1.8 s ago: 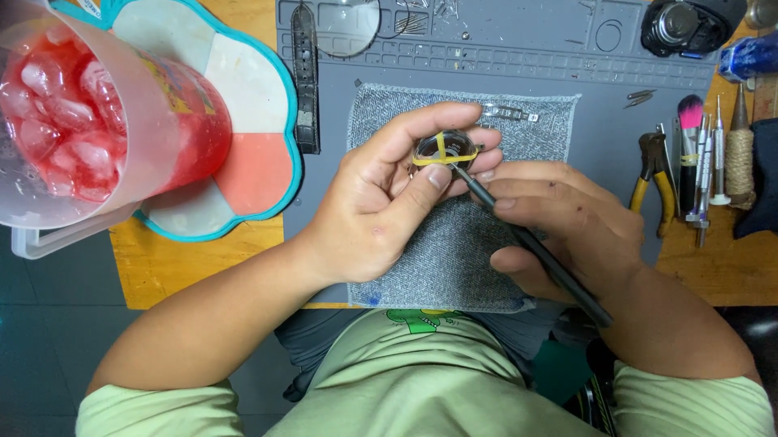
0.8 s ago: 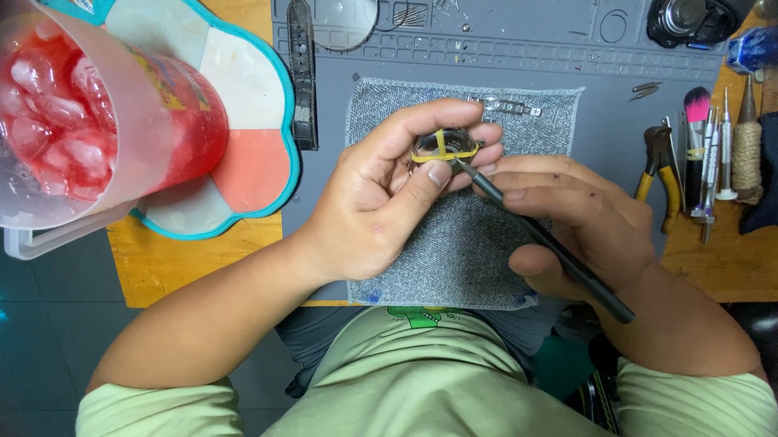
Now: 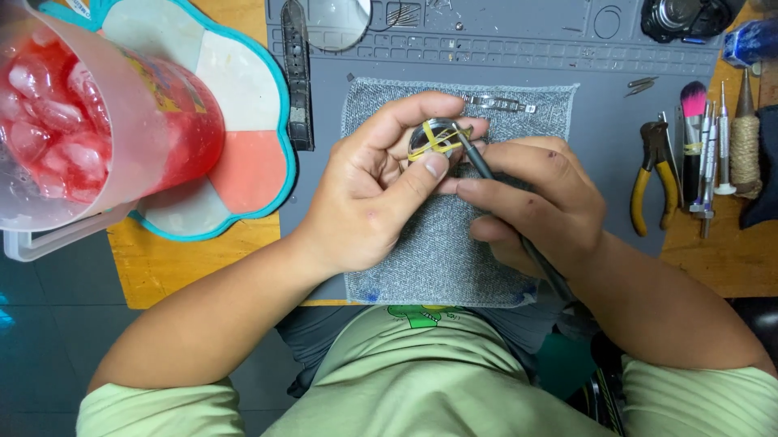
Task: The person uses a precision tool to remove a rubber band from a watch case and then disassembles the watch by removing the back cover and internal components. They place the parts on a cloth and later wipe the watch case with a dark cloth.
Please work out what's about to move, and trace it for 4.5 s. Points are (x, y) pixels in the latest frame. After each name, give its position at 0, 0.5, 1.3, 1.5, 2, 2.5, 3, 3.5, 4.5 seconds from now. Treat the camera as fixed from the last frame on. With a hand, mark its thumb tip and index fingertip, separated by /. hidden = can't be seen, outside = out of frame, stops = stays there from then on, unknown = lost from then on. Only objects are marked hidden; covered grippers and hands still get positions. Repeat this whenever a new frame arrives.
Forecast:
silver watch case with white dial: (435, 142) (442, 147) (447, 154) (434, 153) (418, 118) (451, 154) (459, 160) (454, 151) (476, 183)
dark gray precision screwdriver: (515, 218) (513, 204) (536, 199) (534, 201) (544, 213) (573, 171) (578, 186) (596, 211) (592, 191)
yellow rubber band: (441, 138) (457, 129) (486, 126) (473, 132) (436, 119) (470, 160) (485, 166) (487, 179) (498, 175)
yellow rubber band: (430, 136) (437, 142) (443, 145) (429, 144) (407, 103) (447, 146) (454, 151) (449, 140) (480, 187)
round metal watch back cover: (435, 142) (442, 147) (447, 154) (437, 153) (418, 118) (451, 152) (459, 156) hidden hidden
left hand: (443, 163)/(457, 108) (448, 166)/(459, 110) (444, 170)/(461, 123) (428, 157)/(452, 131) (419, 129)/(425, 88) (457, 168)/(462, 131) (463, 166)/(475, 134) (445, 143)/(467, 123) (466, 182)/(506, 167)
right hand: (486, 233)/(463, 186) (491, 200)/(475, 166) (513, 188)/(498, 150) (508, 184)/(494, 151) (520, 207)/(502, 165) (485, 174)/(524, 152) (505, 169)/(530, 178) (527, 212)/(557, 221) (534, 171)/(547, 197)

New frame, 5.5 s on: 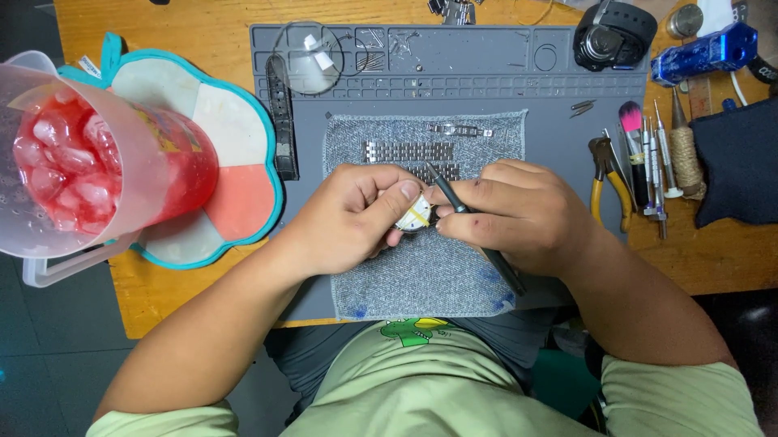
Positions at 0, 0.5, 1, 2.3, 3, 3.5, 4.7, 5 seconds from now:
silver watch case with white dial: (413, 211) (402, 204) (385, 152) (405, 153) (430, 173) (437, 188) stops
dark gray precision screwdriver: (475, 231) (512, 224) (508, 209) (599, 149) (504, 219) (495, 225) stops
yellow rubber band: (428, 206) (439, 192) (461, 168) hidden hidden hidden hidden hidden
yellow rubber band: (417, 216) (407, 209) (389, 153) (402, 152) (427, 173) (440, 189) (438, 195) (438, 198)
left hand: (410, 184)/(430, 209) (406, 178)/(423, 195) (375, 132)/(394, 134) (403, 171)/(388, 159) (412, 187)/(425, 154) (425, 226)/(432, 148) (434, 215)/(448, 156) (436, 216)/(449, 160)
right hand: (449, 205)/(449, 228) (464, 196)/(477, 224) (468, 190)/(476, 203) (549, 125)/(538, 92) (452, 207)/(478, 204) (461, 223)/(462, 224) (460, 203)/(473, 213) (458, 205)/(463, 211)

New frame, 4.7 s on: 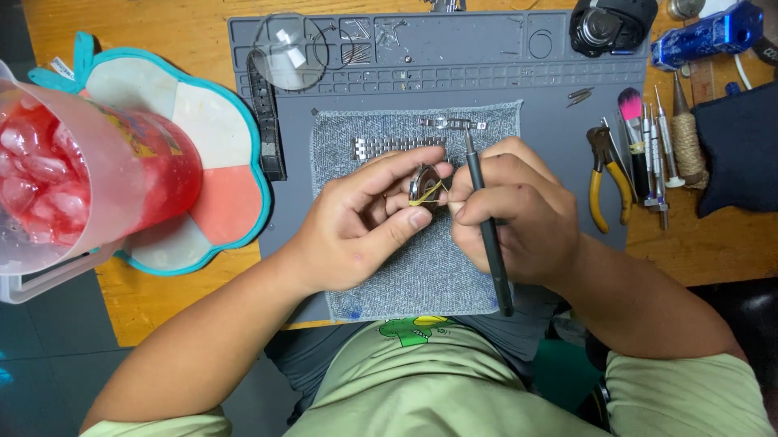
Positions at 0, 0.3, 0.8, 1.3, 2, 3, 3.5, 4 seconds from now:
silver watch case with white dial: (424, 188) (421, 187) (416, 176) (413, 195) (439, 224) (412, 202) (398, 171) (414, 212)
dark gray precision screwdriver: (487, 222) (483, 221) (499, 197) (529, 201) (539, 189) (467, 220) (466, 243) (542, 217)
yellow rubber band: (428, 194) (429, 197) (427, 184) (438, 210) (450, 204) (411, 197) (418, 181) (449, 209)
left hand: (425, 216)/(438, 152) (427, 216)/(440, 156) (413, 204)/(425, 141) (436, 215)/(424, 188) (439, 230)/(450, 202) (413, 193)/(431, 176) (393, 158)/(406, 143) (414, 201)/(444, 181)
right hand: (452, 201)/(465, 213) (449, 203)/(455, 211) (466, 181)/(474, 181) (476, 199)/(494, 181) (487, 189)/(505, 175) (442, 215)/(439, 213) (432, 215)/(447, 242) (484, 217)/(505, 215)

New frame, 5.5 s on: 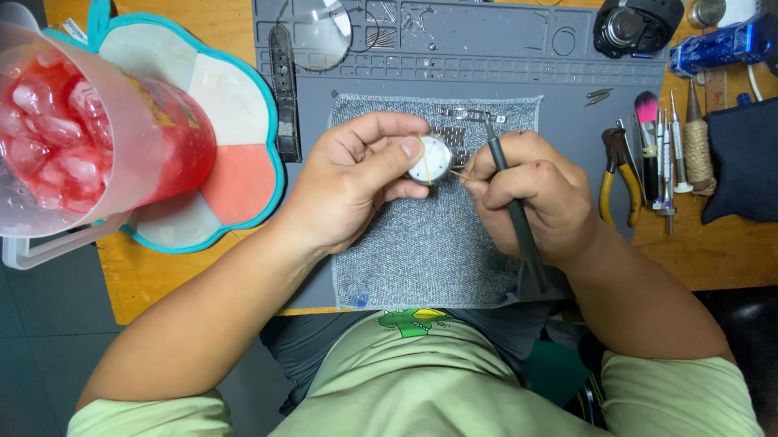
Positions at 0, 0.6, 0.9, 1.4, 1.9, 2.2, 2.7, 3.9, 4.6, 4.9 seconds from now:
silver watch case with white dial: (429, 159) (424, 157) (425, 157) (408, 144) (426, 152) (415, 136) (427, 145) (449, 186) (426, 158) (386, 111)
dark gray precision screwdriver: (515, 206) (504, 200) (496, 220) (540, 210) (511, 232) (507, 226) (517, 195) (573, 178) outside outside
yellow rubber band: (446, 169) (448, 174) (433, 174) (435, 170) (452, 159) (449, 145) (456, 161) (476, 150) outside outside
left hand: (418, 147)/(428, 130) (408, 144)/(434, 126) (412, 144)/(437, 128) (392, 131)/(418, 115) (411, 141)/(430, 121) (399, 129)/(415, 109) (412, 142)/(420, 117) (433, 179)/(444, 137) (414, 148)/(437, 131) (372, 102)/(384, 79)
right hand: (470, 180)/(491, 200) (448, 192)/(481, 187) (455, 194)/(473, 214) (485, 191)/(511, 206) (481, 190)/(480, 221) (477, 184)/(476, 209) (468, 163)/(487, 178) (528, 144)/(553, 158) outside outside

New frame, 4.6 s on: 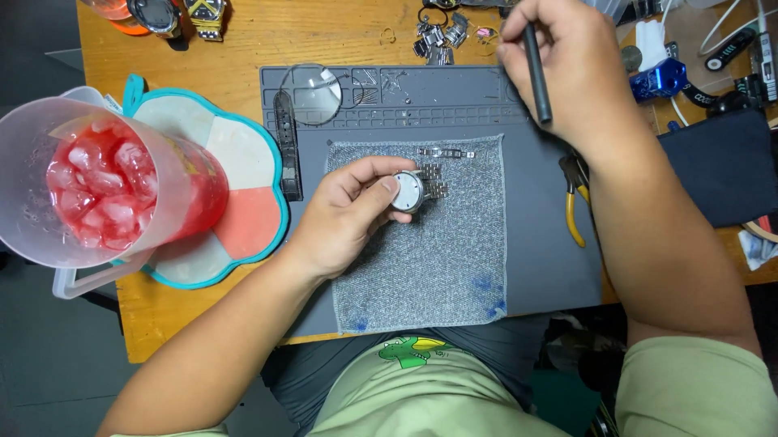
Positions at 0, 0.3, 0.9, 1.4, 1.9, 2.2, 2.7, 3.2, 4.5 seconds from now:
silver watch case with white dial: (406, 191) (371, 155) (406, 182) (417, 208) (445, 207) (441, 209) (435, 197) (434, 200) (405, 177)
dark gray precision screwdriver: (535, 61) (530, 44) (517, 160) stops
yellow rubber band: (498, 49) (480, 63) stops
round metal watch back cover: hidden hidden hidden hidden (444, 207) (440, 208) (434, 196) (454, 202) (471, 200)
white plastic movement spacer ring: hidden hidden hidden hidden hidden hidden hidden (434, 200) (405, 176)
left hand: (396, 183)/(414, 168) (359, 149)/(368, 131) (398, 176)/(400, 157) (417, 198)/(434, 179) (430, 193)/(470, 204) (441, 223)/(468, 219) (438, 212)/(458, 185) (447, 217)/(459, 182) (410, 183)/(427, 164)
right hand: (499, 45)/(508, 43) (516, 41)/(531, 6) (554, 203)/(526, 193) (489, 225)/(488, 184) (454, 200)/(445, 185) (454, 203)/(441, 187) (454, 200)/(451, 184) (456, 204)/(462, 194) (519, 194)/(543, 186)

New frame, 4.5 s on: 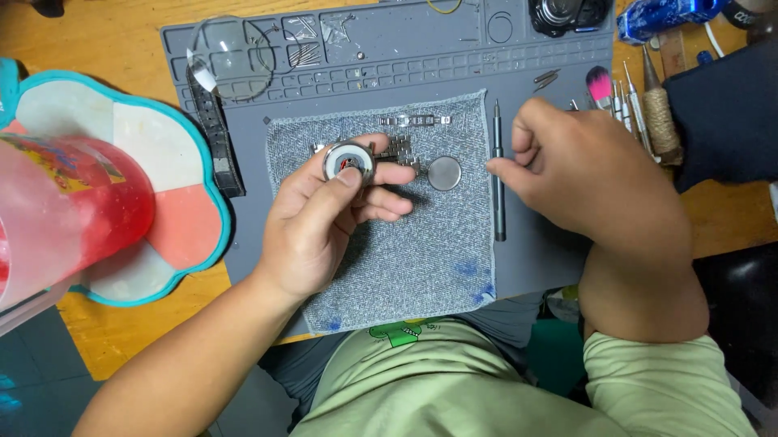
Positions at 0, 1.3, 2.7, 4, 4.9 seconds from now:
silver watch case with white dial: (349, 165) (371, 176) (382, 202) (380, 199) (366, 167)
dark gray precision screwdriver: (498, 171) (562, 200) (540, 201) (518, 160) (524, 131)
white plastic movement spacer ring: (349, 164) (371, 176) (380, 202) (380, 199) (387, 205)
left hand: (352, 175)/(379, 143) (363, 190)/(387, 151) (379, 207)/(405, 185) (381, 204)/(403, 183) (382, 197)/(388, 157)
right hand: (500, 165)/(530, 155) (490, 212)/(475, 175) (475, 214)/(455, 189) (467, 186)/(445, 172) (476, 159)/(449, 155)

